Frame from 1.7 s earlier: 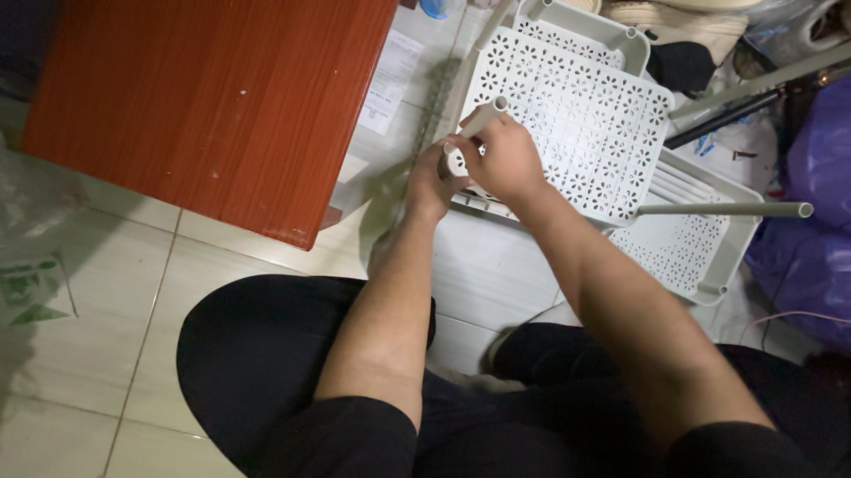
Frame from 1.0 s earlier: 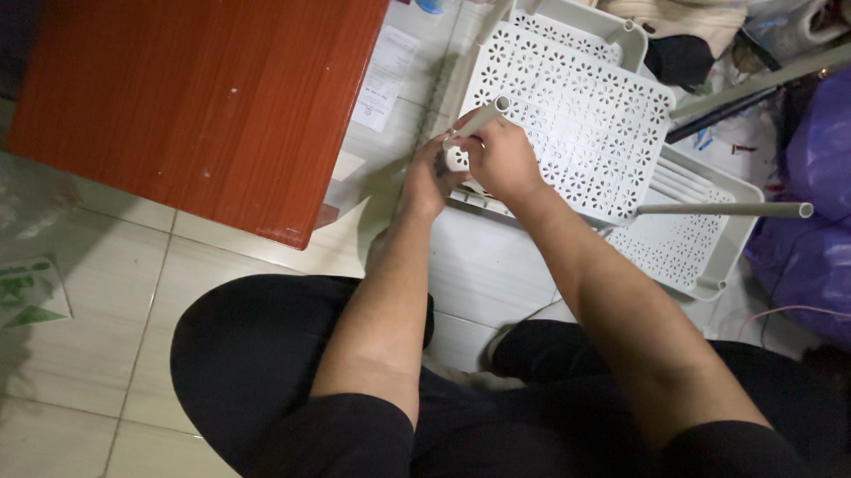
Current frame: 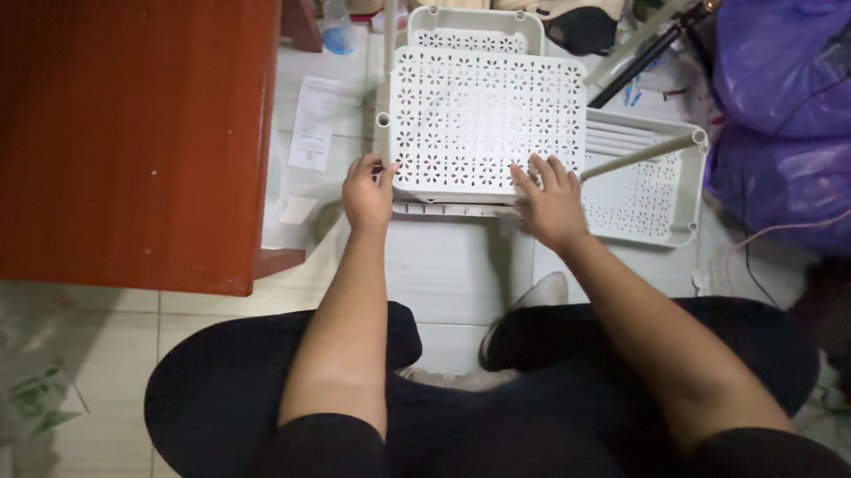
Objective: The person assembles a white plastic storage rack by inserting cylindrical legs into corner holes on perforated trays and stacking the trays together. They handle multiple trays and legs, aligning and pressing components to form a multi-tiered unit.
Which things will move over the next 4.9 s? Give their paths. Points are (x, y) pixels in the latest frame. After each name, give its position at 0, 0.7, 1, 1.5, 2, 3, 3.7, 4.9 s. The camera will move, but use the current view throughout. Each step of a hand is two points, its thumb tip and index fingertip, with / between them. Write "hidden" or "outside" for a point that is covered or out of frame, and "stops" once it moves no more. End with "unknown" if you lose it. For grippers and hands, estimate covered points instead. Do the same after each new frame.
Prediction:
left hand: (396, 163)/(382, 160) (393, 168)/(383, 162) (397, 168)/(382, 165) (392, 169)/(381, 163) (398, 171)/(381, 166) (388, 177)/(371, 168) (388, 172)/(376, 176) (372, 168)/(359, 165)
right hand: (517, 208)/(513, 166) (525, 196)/(512, 167) (523, 198)/(512, 169) (522, 198)/(511, 169) (520, 198)/(511, 168) (533, 205)/(526, 186) (556, 193)/(568, 177) (598, 183)/(579, 178)

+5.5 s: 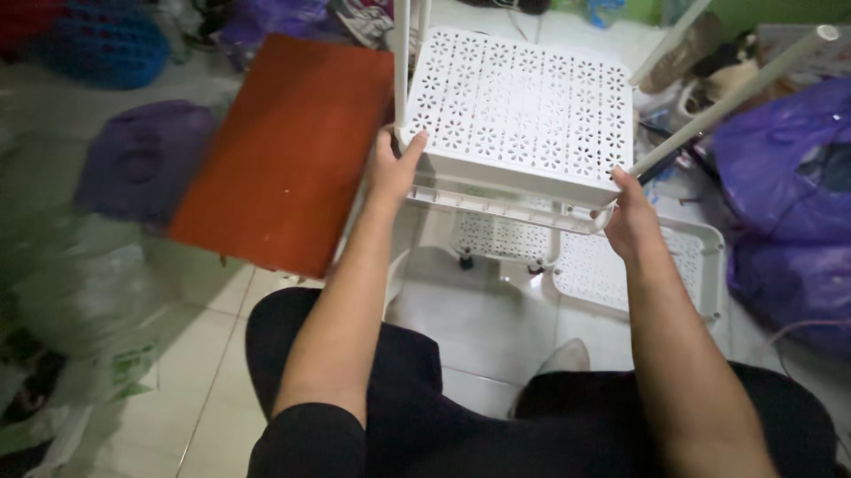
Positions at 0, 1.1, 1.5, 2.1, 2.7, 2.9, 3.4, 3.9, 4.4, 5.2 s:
white perforated rack tier with four legs and handle frame: (521, 113) (294, 129) (284, 130) (277, 129) stops
white perforated tray with caster wheels: (505, 236) (505, 236) (505, 236) (505, 236) (505, 236) (505, 236) (518, 167) (506, 189) (505, 192) (495, 211)
white perforated tray: (652, 266) (652, 266) (652, 266) (652, 266) (652, 266) (652, 266) (652, 266) (652, 266) (630, 237) (620, 253)
left hand: (424, 134)/(404, 124) (207, 203)/(189, 204) (205, 204)/(189, 214) (207, 190)/(178, 206) (343, 73)/(325, 52) (488, 116)/(487, 89) (489, 251)/(503, 228) (483, 263)/(487, 257) (480, 261)/(483, 264) (475, 281)/(477, 282)
right hand: (618, 171)/(600, 166) (386, 111)/(386, 122) (376, 124)/(388, 116) (408, 162)/(419, 147) (501, 193)/(504, 191) (528, 222)/(533, 218) (539, 257)/(541, 238) (538, 258)/(536, 257) (554, 268)/(554, 257) (550, 282)/(546, 280)

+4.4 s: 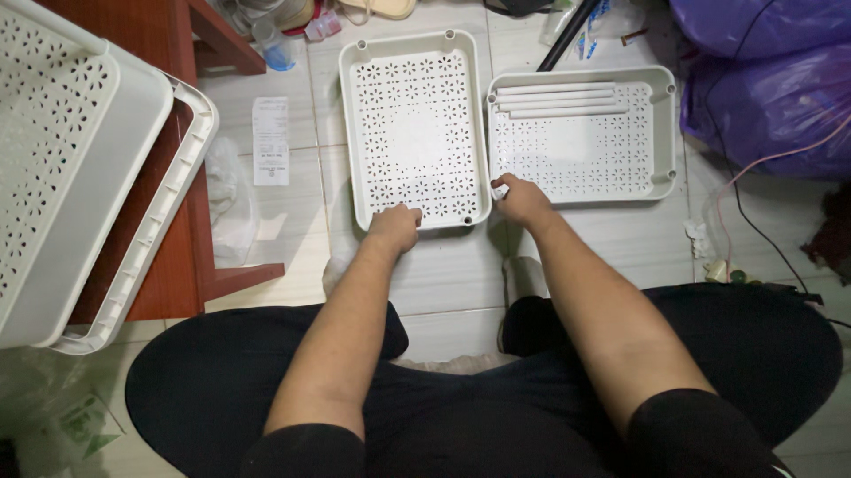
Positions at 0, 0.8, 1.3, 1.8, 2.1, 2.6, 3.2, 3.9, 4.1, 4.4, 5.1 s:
white perforated tray with caster wheels: (414, 130) (412, 154) (411, 154) (412, 164) stops
white perforated tray: (581, 135) (573, 158) (569, 165) stops
white cylindrical leg: (555, 88) (555, 88) (555, 88) (541, 98) (548, 118) (559, 167) (537, 162) (428, 137) (414, 143) (401, 139) (405, 83)
white cylindrical leg: (555, 96) (555, 96) (555, 96) (541, 109) (548, 130) (554, 162) (543, 166) (552, 137) stops
white cylindrical leg: (556, 104) (556, 104) (556, 104) (543, 117) (549, 136) (554, 167) (546, 173) (533, 159) stops
white cylindrical leg: (568, 112) (568, 112) (568, 112) (568, 112) (557, 134) (558, 169) (546, 177) (520, 199) stops
left hand: (410, 229)/(415, 227) (412, 248)/(417, 245) (409, 260)/(420, 248) (412, 262)/(423, 249) (414, 263)/(424, 249) (414, 263)/(424, 251) (414, 265)/(423, 244) (393, 120)/(400, 111) (381, 124)/(392, 108) (386, 126)/(380, 105) (415, 165)/(409, 152)
right hand: (498, 204)/(497, 187) (496, 221)/(493, 217) (530, 163)/(526, 129) (525, 162)/(519, 116) (531, 158)/(523, 130) (534, 169)/(532, 159) (528, 171)/(531, 160) (419, 160)/(426, 161) (412, 170)/(421, 172) (411, 171)/(419, 173) (428, 82)/(429, 67)

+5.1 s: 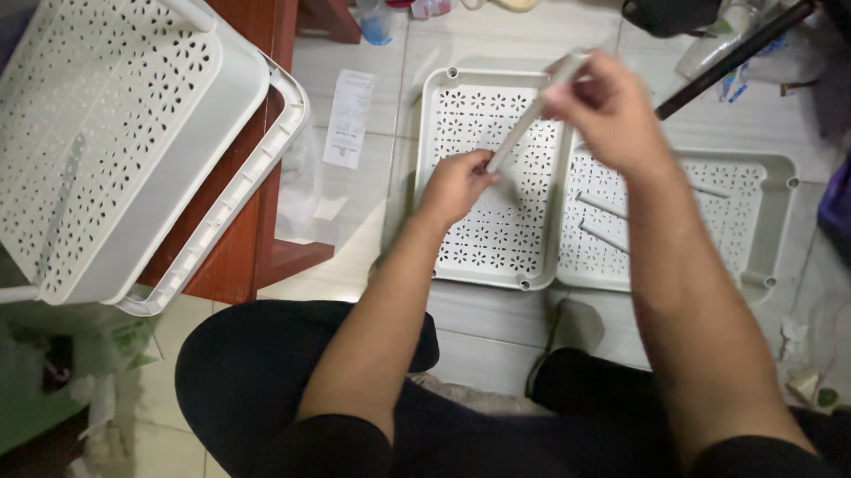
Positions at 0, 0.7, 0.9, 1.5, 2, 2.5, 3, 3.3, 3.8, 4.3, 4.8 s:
white cylindrical leg: (532, 114) (397, 39) (408, 36) (439, 37) (444, 35) (454, 37) stops
white cylindrical leg: (691, 186) (691, 186) (691, 186) (691, 186) (691, 186) (655, 174) (640, 155) (602, 136) (564, 110) (622, 87) (669, 83)
left hand: (498, 177)/(494, 160) (443, 78)/(438, 66) (445, 78)/(441, 66) (448, 79)/(446, 64) (448, 81)/(443, 62) (483, 197)/(485, 191) (538, 174)/(532, 149) (547, 126)/(544, 99) (478, 104)/(473, 92) (513, 139)/(518, 139) (514, 224)/(501, 168)
right hand: (548, 99)/(552, 80) (558, 151)/(555, 138) (555, 157)/(555, 142) (555, 158)/(554, 142) (558, 149)/(565, 135) (626, 178)/(623, 164) (614, 150)/(623, 136) (564, 138)/(573, 116) (602, 122)/(612, 107) (538, 127)/(539, 118) (578, 108)/(577, 105)

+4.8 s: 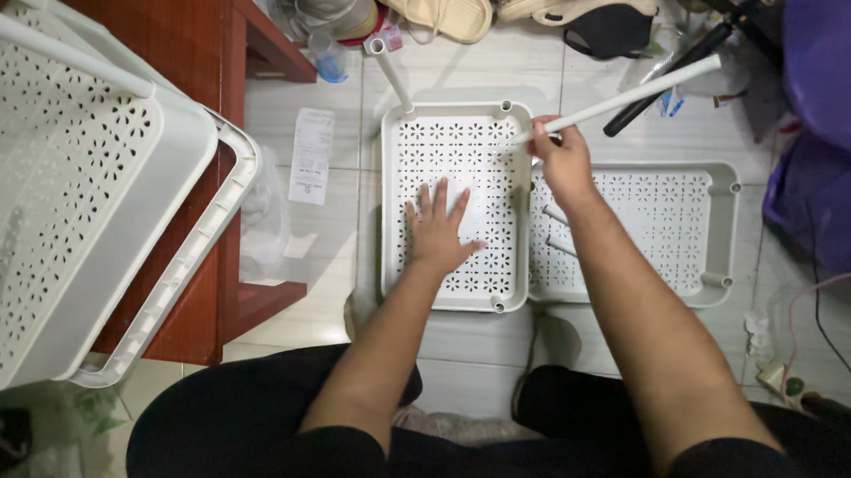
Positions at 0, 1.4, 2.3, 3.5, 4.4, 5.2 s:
white perforated tray with caster wheels: (456, 207) (458, 204) (459, 204) (462, 198) (469, 132) (462, 150)
white cylindrical leg: (618, 101) (538, 61) (528, 62) (526, 51) stops
white cylindrical leg: (565, 250) (565, 250) (565, 250) (565, 250) (565, 250) (526, 225)
left hand: (483, 245)/(465, 190) (484, 266)/(466, 200) (487, 265)/(467, 200) (399, 258)/(396, 242) (405, 222)/(392, 200) (458, 191)/(443, 162)
right hand: (534, 128)/(533, 124) (513, 99)/(516, 90) (512, 100)/(517, 93) (526, 266)/(539, 279) (573, 223)/(581, 213) (501, 193)/(505, 172)

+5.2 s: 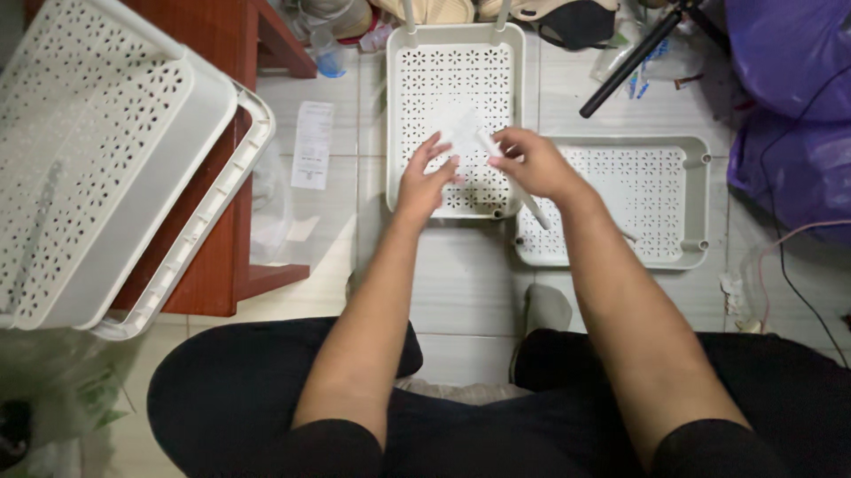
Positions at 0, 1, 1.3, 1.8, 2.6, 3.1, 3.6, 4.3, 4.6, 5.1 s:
white cylindrical leg: (624, 235) (624, 235) (624, 235) (624, 235) (624, 235) (624, 235) (624, 235) (583, 204) (577, 205) (569, 234)
white cylindrical leg: (513, 181) (464, 153) (425, 181) (412, 196) (406, 203) stops
left hand: (452, 162)/(437, 140) (422, 194)/(416, 184) (413, 214)/(409, 202) (413, 214)/(410, 203) (417, 215)/(412, 206) (410, 211)/(415, 204) (409, 214)/(412, 205) (422, 217)/(414, 200) (421, 216)/(413, 203) (386, 180)/(391, 150)
right hand: (489, 163)/(492, 146) (483, 145)/(491, 128) (423, 184)/(423, 166) (408, 200)/(405, 187) (401, 212)/(401, 203) (404, 209)/(400, 204) (401, 210)/(398, 199) (560, 207)/(558, 198) (562, 211)/(556, 198) (562, 230)/(561, 219)

